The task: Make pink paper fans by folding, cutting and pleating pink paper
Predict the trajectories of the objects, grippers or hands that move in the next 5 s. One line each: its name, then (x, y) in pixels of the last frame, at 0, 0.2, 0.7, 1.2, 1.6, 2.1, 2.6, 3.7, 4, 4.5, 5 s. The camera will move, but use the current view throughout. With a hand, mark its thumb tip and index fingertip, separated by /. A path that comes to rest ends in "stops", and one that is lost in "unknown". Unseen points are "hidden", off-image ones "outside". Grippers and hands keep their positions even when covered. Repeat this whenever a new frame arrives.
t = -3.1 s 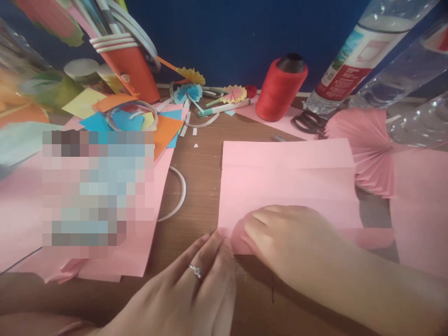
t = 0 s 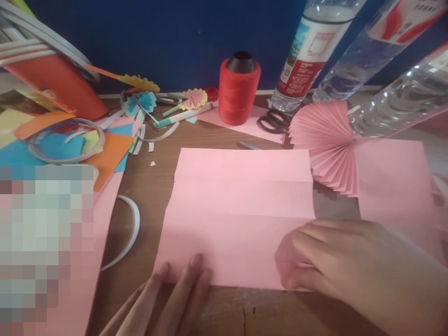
creased pink paper sheet: (238, 217) (235, 216) (225, 215) (241, 210) (238, 214) (241, 228) (235, 226) outside outside outside outside
right hand: (297, 270)/(307, 274) (306, 267)/(328, 272) (314, 280)/(347, 274) (279, 335)/(226, 287) outside/(249, 287) outside/(318, 294) (320, 299)/(315, 297) (303, 254)/(287, 250) (294, 256)/(278, 257) (278, 303)/(273, 284) (334, 288)/(313, 271)

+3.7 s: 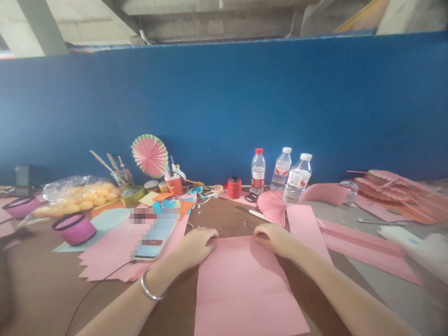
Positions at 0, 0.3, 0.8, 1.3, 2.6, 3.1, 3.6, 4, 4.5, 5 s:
creased pink paper sheet: (242, 285) (242, 291) (247, 301) (245, 295) (241, 236) (246, 234) (243, 233) (244, 231) (243, 226) (243, 226)
left hand: (213, 243)/(218, 244) (213, 249)/(220, 249) (210, 267)/(225, 258) (204, 270)/(208, 263) (209, 255)/(214, 267) (230, 270)/(230, 272) (217, 274)/(221, 272) (216, 270)/(225, 271) (208, 266)/(215, 272) (219, 277)/(227, 269)
right hand: (259, 238)/(256, 241) (260, 246)/(255, 247) (253, 263)/(253, 260) (271, 250)/(273, 259) (276, 252)/(271, 259) (245, 265)/(242, 267) (242, 262)/(247, 267) (240, 263)/(243, 269) (232, 252)/(238, 256) (237, 255)/(237, 257)

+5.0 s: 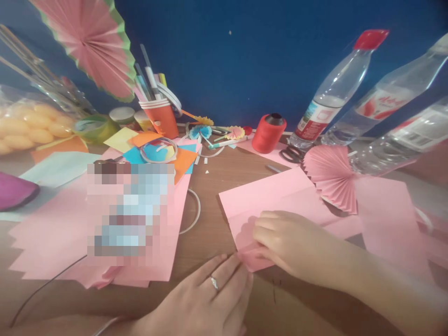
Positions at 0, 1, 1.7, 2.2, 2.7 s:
left hand: (244, 305)/(254, 282) (232, 291)/(244, 273) (234, 291)/(244, 273) unknown
right hand: (264, 247)/(266, 253) (261, 234)/(268, 249) stops

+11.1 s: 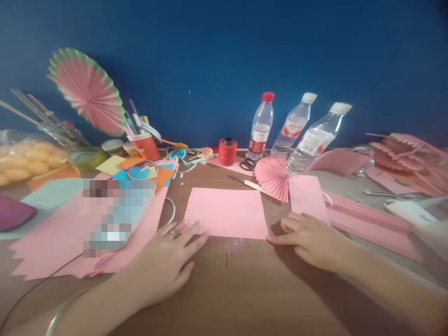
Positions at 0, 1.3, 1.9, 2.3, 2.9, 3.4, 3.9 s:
creased pink paper sheet: (225, 213) (226, 216) (230, 234) (231, 246) (236, 255) (231, 257) (233, 252)
left hand: (186, 258)/(210, 237) (204, 236)/(204, 234) (205, 227)/(203, 237) (212, 220)/(211, 215) (199, 233)/(206, 239) (204, 247)/(210, 237) (201, 235)/(204, 228)
right hand: (300, 239)/(267, 241) (244, 245)/(247, 227) (250, 219)/(249, 224) (246, 212)/(244, 215) (251, 227)/(246, 228) (245, 256)/(232, 227) (253, 225)/(253, 220)

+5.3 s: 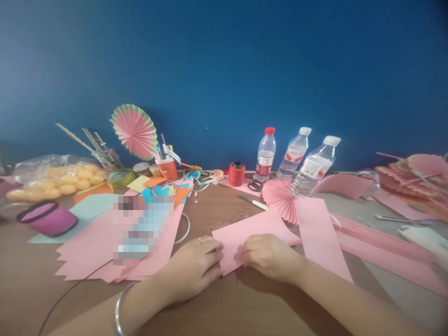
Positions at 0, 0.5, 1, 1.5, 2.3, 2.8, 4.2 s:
creased pink paper sheet: (253, 233) (250, 232) (247, 229) (247, 237) (248, 234) (248, 235) (247, 241)
left hand: (222, 268)/(226, 265) (206, 263)/(218, 264) (214, 282)/(230, 261) (218, 285)/(226, 262) (214, 282)/(227, 265) (215, 284)/(225, 269) (206, 264)/(211, 259)
right hand: (242, 259)/(237, 263) (238, 250)/(233, 254) (239, 252)/(238, 257) (246, 254)/(246, 253) (235, 251)/(241, 248) (234, 250)/(242, 249) (232, 248)/(239, 248)

